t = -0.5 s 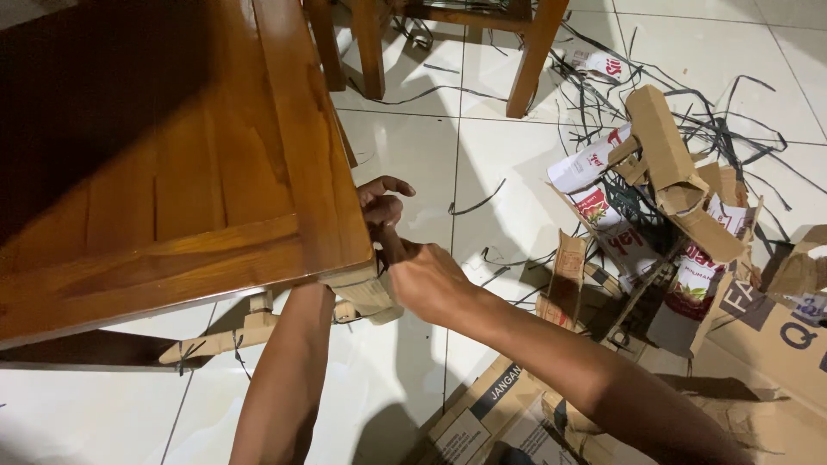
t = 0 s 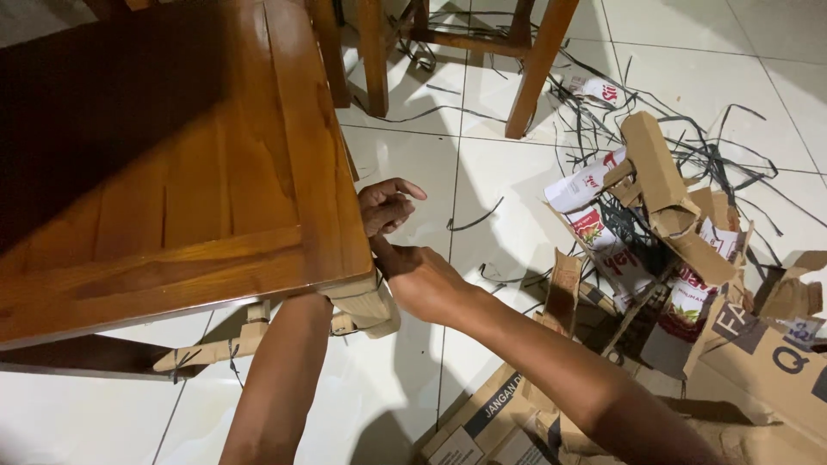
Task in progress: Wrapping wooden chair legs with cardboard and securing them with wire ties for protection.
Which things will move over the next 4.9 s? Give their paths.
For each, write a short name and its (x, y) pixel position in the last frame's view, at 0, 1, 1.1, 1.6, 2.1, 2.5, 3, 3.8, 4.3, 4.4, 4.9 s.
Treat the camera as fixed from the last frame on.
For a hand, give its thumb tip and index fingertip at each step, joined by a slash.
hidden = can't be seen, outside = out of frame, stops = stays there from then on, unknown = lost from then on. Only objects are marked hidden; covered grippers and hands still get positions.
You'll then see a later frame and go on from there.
short black wire tie: (379, 274) (396, 288) (398, 290) (398, 304) (397, 308) (395, 308) (389, 307) (388, 300) (389, 303) (384, 299) (389, 285)
left hand: (412, 205)/(420, 195) (378, 296)/(400, 281) (380, 297)/(400, 278) (403, 298)/(409, 298) (401, 312)/(407, 319) (390, 318)/(399, 324) (375, 308)/(378, 300) (397, 307)/(394, 301) (373, 313)/(384, 313) (367, 315)/(381, 315) (381, 317)/(390, 324)
right hand: (385, 267)/(377, 261) (411, 302)/(409, 301) (413, 302)/(410, 300) (421, 309)/(409, 309) (420, 306)/(387, 303) (401, 303)/(396, 304) (396, 306)/(394, 310) (399, 304)/(397, 302) (411, 289)/(411, 289) (414, 278)/(418, 276) (429, 243)/(419, 254)

